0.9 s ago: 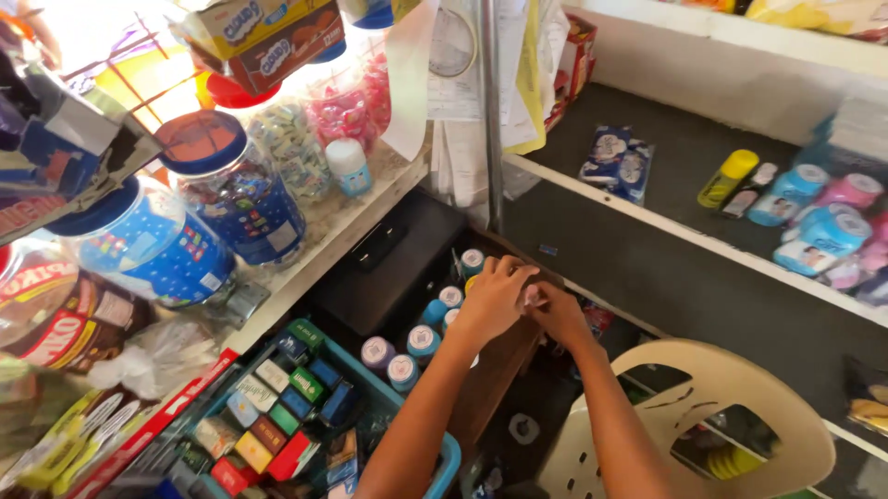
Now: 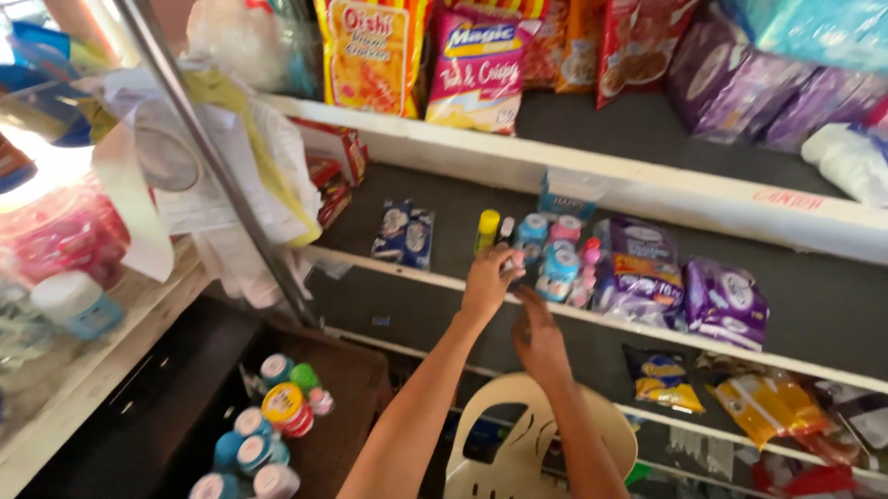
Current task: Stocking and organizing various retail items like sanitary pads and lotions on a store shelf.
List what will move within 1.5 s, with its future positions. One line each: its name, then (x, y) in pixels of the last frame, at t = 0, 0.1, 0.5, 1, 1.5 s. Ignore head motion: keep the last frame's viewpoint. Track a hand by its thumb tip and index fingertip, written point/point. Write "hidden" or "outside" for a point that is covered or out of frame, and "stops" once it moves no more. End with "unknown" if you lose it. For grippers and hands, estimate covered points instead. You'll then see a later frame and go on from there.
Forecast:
small pink-capped bottle: (513, 261) (520, 264) (524, 266) (531, 257) (531, 257)
left hand: (523, 270)/(516, 251) (527, 273)/(522, 257) (517, 277)/(518, 260) (472, 340)/(478, 331) (359, 353)/(367, 345)
right hand: (521, 324)/(519, 291) (514, 328)/(515, 291) (497, 339)/(514, 289) (496, 334)/(517, 282) (377, 391)/(374, 358)

